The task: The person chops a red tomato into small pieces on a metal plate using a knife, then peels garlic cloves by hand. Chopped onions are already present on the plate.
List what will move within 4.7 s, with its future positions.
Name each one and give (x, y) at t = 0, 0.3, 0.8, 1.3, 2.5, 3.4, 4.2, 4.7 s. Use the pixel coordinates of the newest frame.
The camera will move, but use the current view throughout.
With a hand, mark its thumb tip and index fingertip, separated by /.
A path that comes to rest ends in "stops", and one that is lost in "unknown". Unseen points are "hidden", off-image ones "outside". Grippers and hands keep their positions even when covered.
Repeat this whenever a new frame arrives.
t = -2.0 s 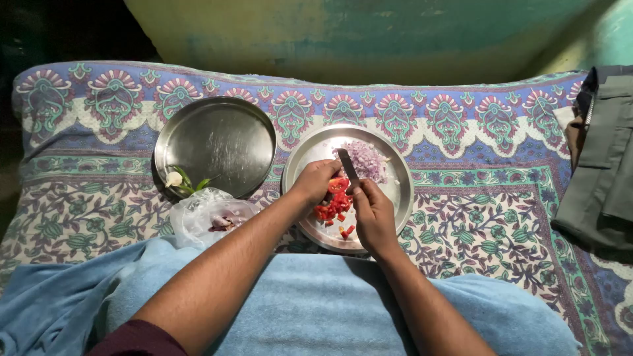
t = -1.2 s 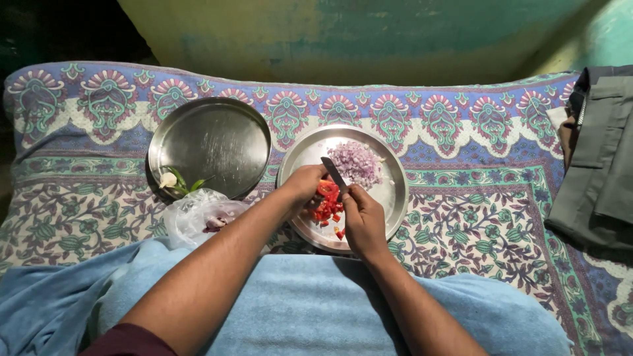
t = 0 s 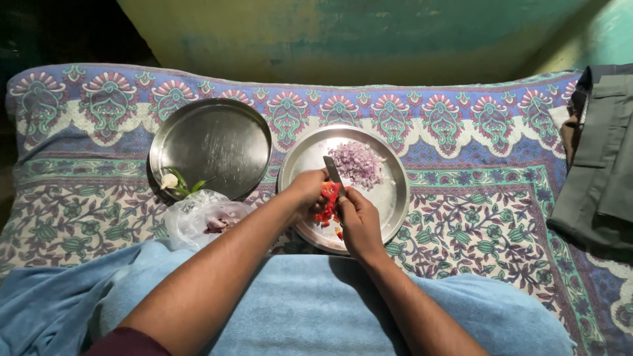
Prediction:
small kitchen knife: (337, 182) (336, 184) (335, 177) (348, 204) hidden (353, 186) (361, 178) (356, 182)
red tomato piece: (330, 190) (327, 180) (339, 187) (344, 180) (344, 181) (336, 180) (355, 182) (341, 162)
left hand: (329, 173)/(330, 184) (322, 156)/(329, 172) (335, 169)/(352, 180) (328, 152)/(356, 184) (345, 172)/(352, 190) (346, 184)/(345, 178) (347, 181)/(355, 184) (335, 162)/(334, 164)
right hand: (341, 195)/(335, 207) (341, 199)/(336, 210) (339, 198)/(334, 206) (345, 189)/(343, 205) (352, 181)/(352, 212) (354, 182)/(353, 214) (369, 174)/(359, 208) (365, 175)/(352, 208)

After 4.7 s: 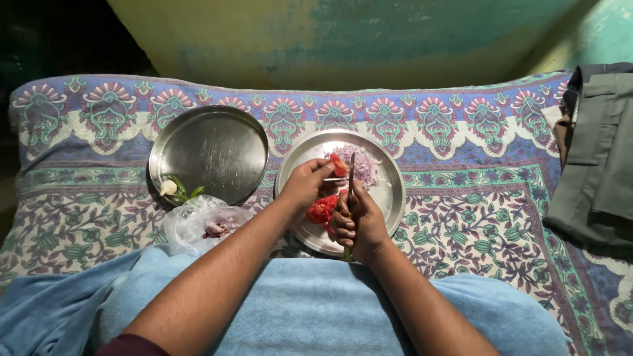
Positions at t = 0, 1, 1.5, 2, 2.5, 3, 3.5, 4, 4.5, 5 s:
red tomato piece: (337, 165) (333, 178) (332, 185) (329, 183) (343, 184) (345, 184) (344, 183) (342, 180) (340, 177) (345, 180)
left hand: (331, 165)/(331, 166) (340, 190)/(340, 185) (327, 187)/(327, 183) (321, 184)/(325, 179) (338, 186)/(339, 178) (340, 190)/(339, 180) (340, 191)/(338, 178) (337, 194)/(337, 186) (339, 178)/(334, 172) (342, 184)/(338, 176)
right hand: (360, 177)/(348, 210) (352, 180)/(346, 214) (351, 182)/(352, 214) (344, 192)/(347, 210) (346, 182)/(346, 212) (348, 182)/(355, 217) (347, 182)/(356, 216) (348, 182)/(358, 217) (352, 180)/(348, 214) (349, 183)/(345, 215)

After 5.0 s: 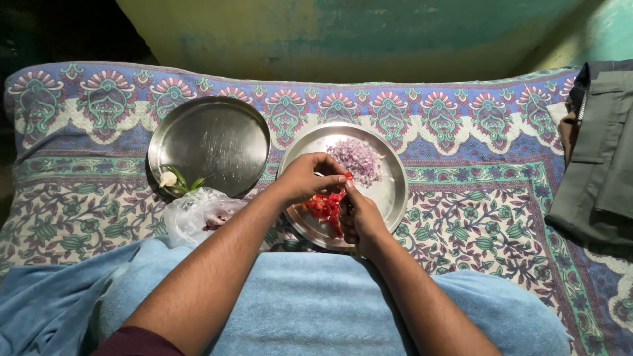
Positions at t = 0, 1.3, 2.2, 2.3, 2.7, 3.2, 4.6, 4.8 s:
left hand: (343, 180)/(340, 171) (341, 192)/(341, 180) (328, 191)/(331, 178) (329, 187)/(330, 175) (341, 188)/(338, 176) (343, 195)/(340, 180) (340, 192)/(341, 180) (331, 190)/(332, 181)

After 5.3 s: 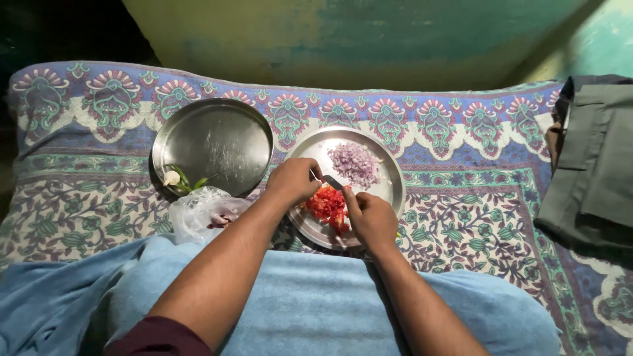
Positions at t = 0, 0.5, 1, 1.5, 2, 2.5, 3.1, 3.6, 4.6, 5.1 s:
small kitchen knife: (338, 186) (357, 197) (384, 194) (390, 188) (389, 183) (384, 177) (371, 168) (368, 172) (366, 171) (359, 174)
red tomato piece: (337, 220) (337, 220) (337, 220) (337, 220) (337, 220) (348, 203) (361, 182) (359, 177) (355, 162) (348, 157)
left hand: (317, 184)/(319, 180) (318, 188)/(323, 182) (336, 209)/(340, 201) (339, 199)/(344, 186) (326, 210)/(330, 195) (338, 219)/(348, 199) (344, 186)/(359, 175) (342, 172)/(357, 169) (343, 155)/(348, 153) (331, 151)/(337, 150)
right hand: (345, 191)/(352, 215) (355, 219)/(360, 214) (379, 222)/(378, 209) (382, 216)/(393, 199) (378, 210)/(383, 198) (374, 196)/(377, 191) (361, 191)/(364, 183) (352, 187)/(366, 187) (363, 185)/(364, 189) (358, 190)/(358, 192)

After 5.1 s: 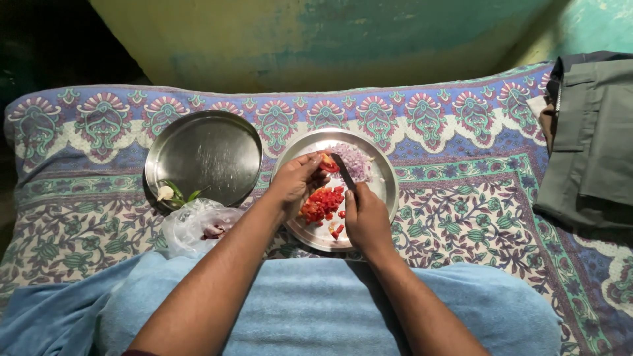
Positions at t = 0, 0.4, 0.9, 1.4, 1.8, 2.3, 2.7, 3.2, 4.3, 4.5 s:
small kitchen knife: (347, 178) (350, 175) (350, 173) (353, 174) (356, 171) (351, 171) (349, 171) (352, 193) (354, 176) (355, 176)
red tomato piece: (328, 163) (337, 172) (339, 169) (342, 170) (348, 171) (348, 174) (356, 178) (354, 182) (343, 191) (346, 195)
left hand: (317, 157)/(324, 155) (331, 166)/(336, 164) (328, 163)/(333, 164) (335, 166)/(342, 167) (341, 167)/(344, 166) (341, 169)/(342, 167) (353, 174)/(352, 171) (348, 166)/(355, 182) (341, 186)/(339, 180) (349, 186)/(349, 183)
right hand: (347, 195)/(347, 196) (349, 193)/(351, 195) (348, 192)/(349, 194) (349, 192)/(349, 194) (352, 189)/(350, 191) (349, 192)/(347, 195) (344, 200)/(342, 194) (354, 176)/(347, 202) (352, 185)/(351, 206) (351, 183)/(346, 206)

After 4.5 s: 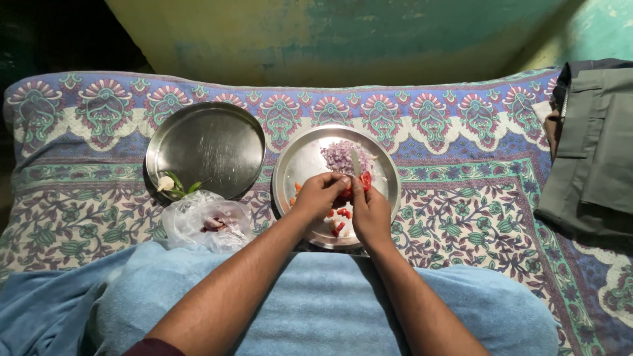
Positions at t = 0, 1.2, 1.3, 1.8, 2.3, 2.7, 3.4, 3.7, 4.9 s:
small kitchen knife: (356, 171) (342, 181) (337, 183) (333, 182) (344, 189) (337, 194) (336, 191) (333, 194) (331, 186)
red tomato piece: (346, 190) (328, 196) (327, 195) (337, 192) (333, 190) (333, 190) (322, 187) (330, 189) (334, 189)
left hand: (349, 181)/(349, 178) (326, 201)/(325, 191) (330, 203)/(326, 193) (340, 198)/(335, 193) (328, 201)/(329, 187) (325, 198)/(325, 187) (319, 191)/(316, 185) (323, 196)/(322, 190) (326, 198)/(326, 194)
right hand: (352, 178)/(346, 201) (339, 191)/(348, 210) (336, 195)/(350, 212) (335, 210)/(343, 195) (344, 187)/(338, 208) (339, 189)/(339, 212) (337, 182)/(335, 211) (333, 188)/(338, 214) (335, 187)/(338, 215)

